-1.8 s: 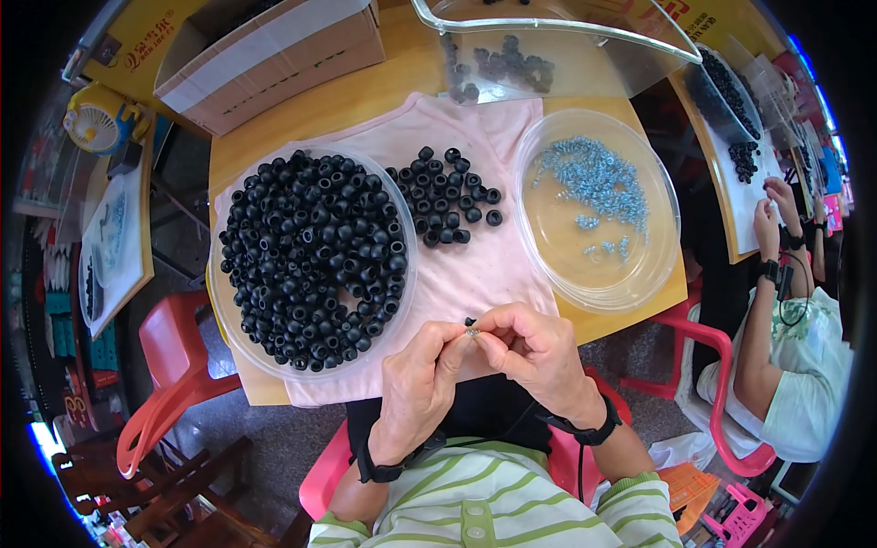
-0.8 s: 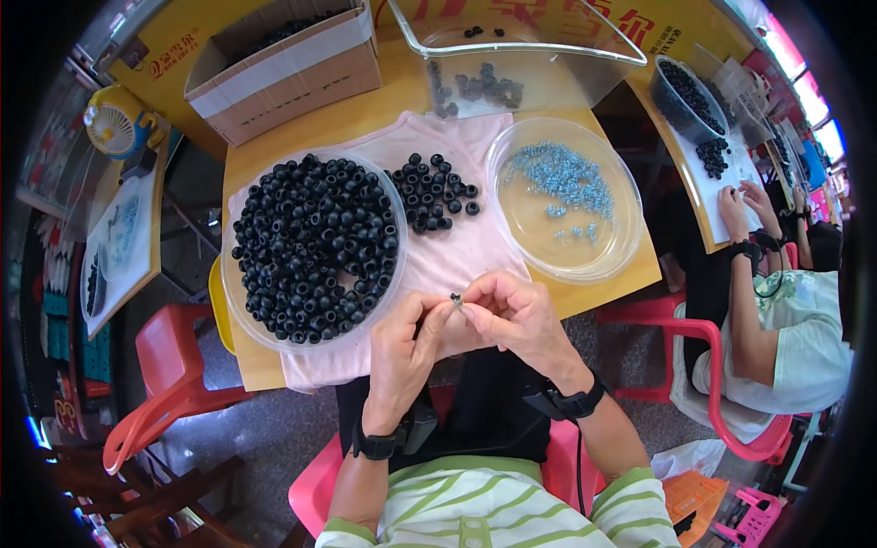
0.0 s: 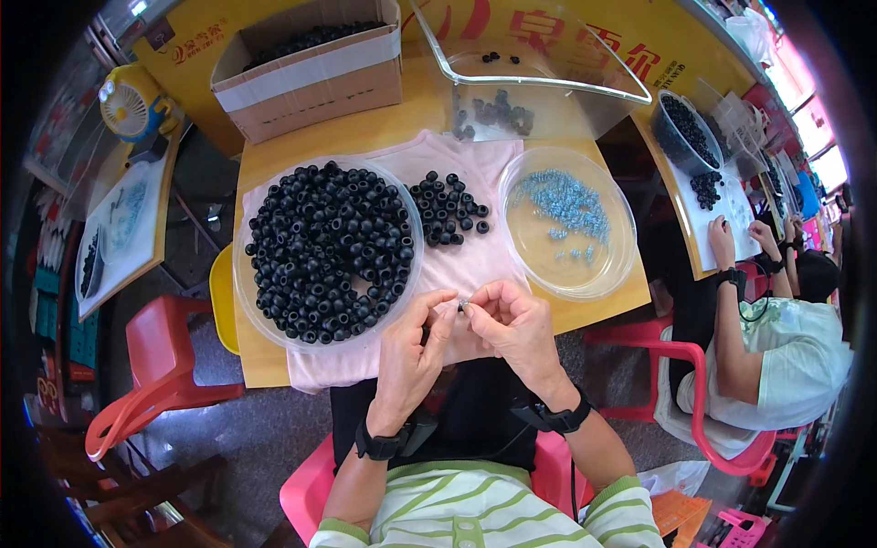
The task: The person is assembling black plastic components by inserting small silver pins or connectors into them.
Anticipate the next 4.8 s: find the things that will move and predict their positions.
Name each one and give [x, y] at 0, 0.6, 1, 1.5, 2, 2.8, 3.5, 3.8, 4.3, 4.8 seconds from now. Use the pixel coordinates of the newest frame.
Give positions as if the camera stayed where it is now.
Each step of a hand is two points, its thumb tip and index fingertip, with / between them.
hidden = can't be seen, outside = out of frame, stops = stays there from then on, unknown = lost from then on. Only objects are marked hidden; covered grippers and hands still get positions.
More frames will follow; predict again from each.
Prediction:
small silver spring: hidden hidden [465, 313] hidden hidden [464, 312] [461, 318] [473, 311] [471, 318] [485, 306]
left hand: [457, 314]/[453, 299] [460, 318]/[457, 301] [457, 326]/[453, 309] [460, 328]/[461, 310] [459, 327]/[459, 310] [453, 315]/[451, 312] [443, 305]/[451, 343] [451, 317]/[456, 307] [459, 325]/[457, 317] [448, 318]/[441, 296]
right hand: [471, 311]/[473, 305] [470, 305]/[472, 302] [473, 315]/[472, 312] [468, 315]/[475, 320] [473, 308]/[482, 315] [473, 320]/[473, 316] [474, 325]/[472, 311] [478, 319]/[480, 309] [478, 325]/[480, 312] [498, 313]/[500, 305]

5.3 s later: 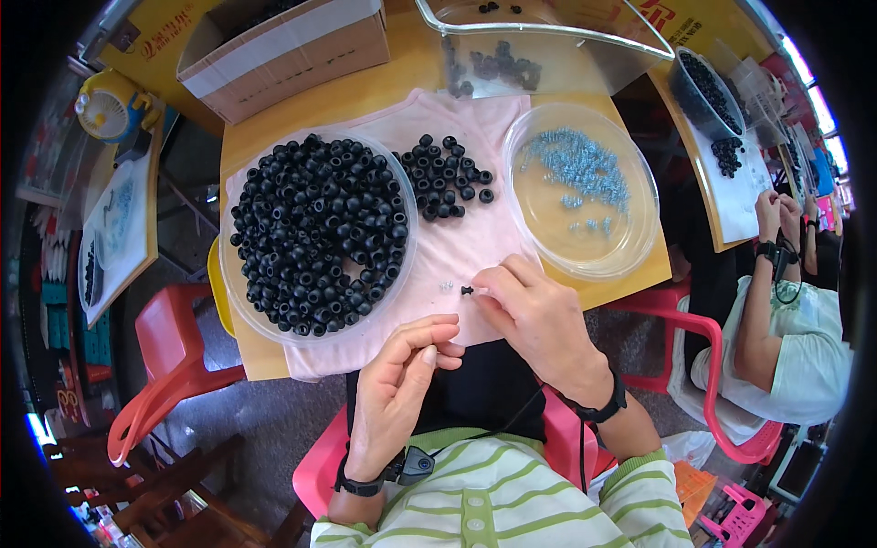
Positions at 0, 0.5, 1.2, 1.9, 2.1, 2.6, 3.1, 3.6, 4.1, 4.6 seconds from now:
small black plastic plunger: [467, 290] [467, 290] [467, 290] [467, 290] [467, 290] [469, 292] [471, 294] [503, 323] [494, 332] hidden
round black plastic bead housing: hidden [438, 346] [458, 341] [460, 341] [454, 338] [434, 334] [436, 330] [483, 334] [487, 338] [484, 355]
left hand: [438, 354]/[450, 329] [437, 355]/[444, 328] [446, 349]/[455, 323] [446, 352]/[456, 326] [441, 348]/[450, 323] [423, 343]/[429, 322] [428, 336]/[435, 320] [470, 347]/[479, 324] [473, 349]/[480, 333] [466, 364]/[470, 351]
right hand: [491, 301]/[490, 289] [501, 299]/[500, 286] [491, 352]/[494, 342] [471, 346]/[472, 335] [469, 344]/[462, 327] [464, 293]/[464, 283] [476, 302]/[476, 289] [518, 328]/[506, 308] [506, 338]/[502, 320] [491, 364]/[490, 345]

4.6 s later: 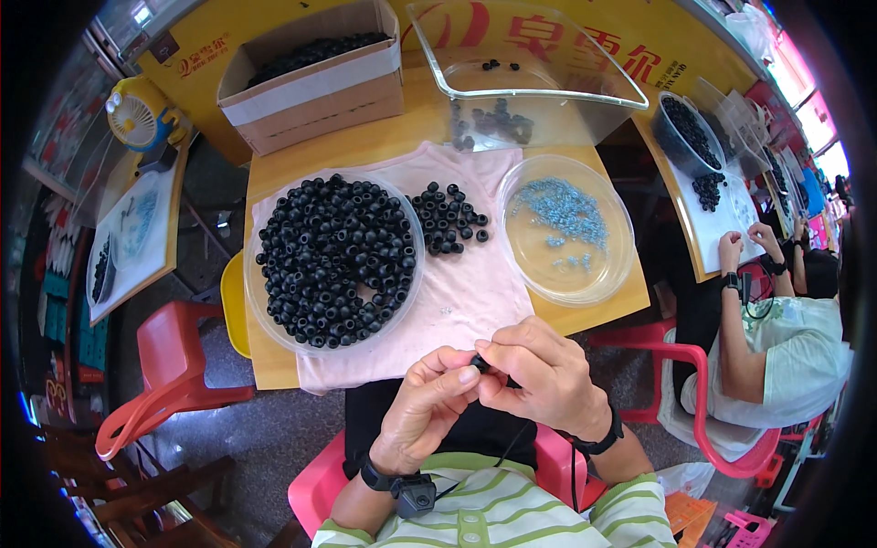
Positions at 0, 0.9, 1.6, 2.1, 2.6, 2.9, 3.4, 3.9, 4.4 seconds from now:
small silver spring: [447, 311] [447, 311] [451, 311] [454, 312] [480, 325] [488, 338] hidden hidden hidden
round black plastic bead housing: hidden hidden [391, 313] [432, 343] [462, 343] [474, 342] [458, 349] [408, 408] [394, 418]
left hand: [464, 373]/[467, 361] [379, 296]/[376, 279] [397, 328]/[385, 304] [426, 355]/[419, 332] [458, 355]/[463, 333] [473, 354]/[453, 313] [455, 363]/[444, 350] [401, 419]/[386, 401] [389, 427]/[378, 411]
right hand: [485, 372]/[485, 351] [522, 66]/[552, 68] [457, 321]/[452, 307] [464, 319]/[462, 306] [489, 329]/[491, 319] [495, 345]/[497, 332] [482, 367]/[466, 346] [411, 311]/[412, 304] [378, 303]/[377, 295]

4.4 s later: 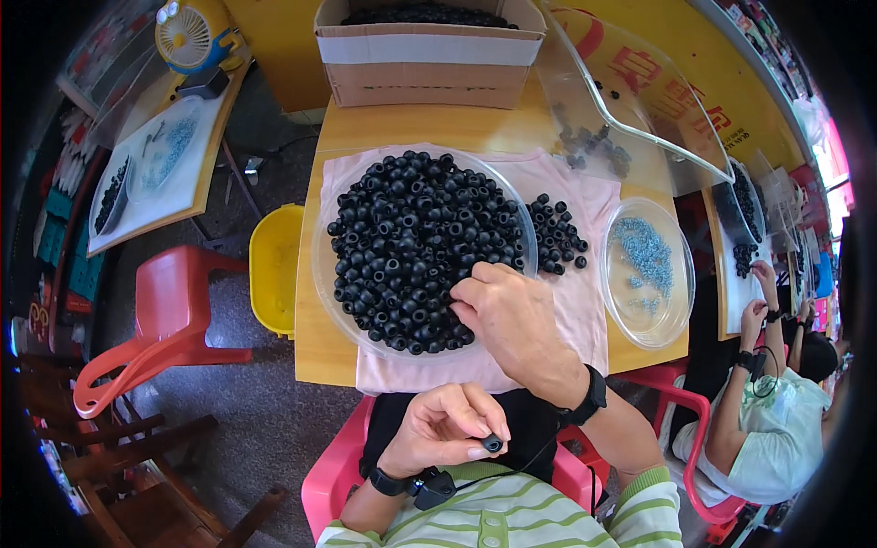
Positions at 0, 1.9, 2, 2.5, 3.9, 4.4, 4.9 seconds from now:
round black plastic bead housing: [492, 443] [517, 418] [517, 419] [536, 393] [548, 377] [564, 377] [570, 387]
small black plastic plunger: hidden [558, 337] [555, 336] [575, 358] [587, 365] [583, 373] hidden
left hand: [484, 451]/[474, 434] [512, 427]/[502, 406] [510, 429]/[509, 406] [528, 398]/[528, 382] [536, 385]/[545, 364] [553, 385]/[560, 365] [555, 391]/[560, 380]
right hand: [462, 306]/[463, 298] [560, 349]/[566, 334] [558, 346]/[565, 336] [584, 362]/[577, 351] [595, 370]/[590, 356] [590, 377]/[584, 365] [577, 396]/[592, 372]

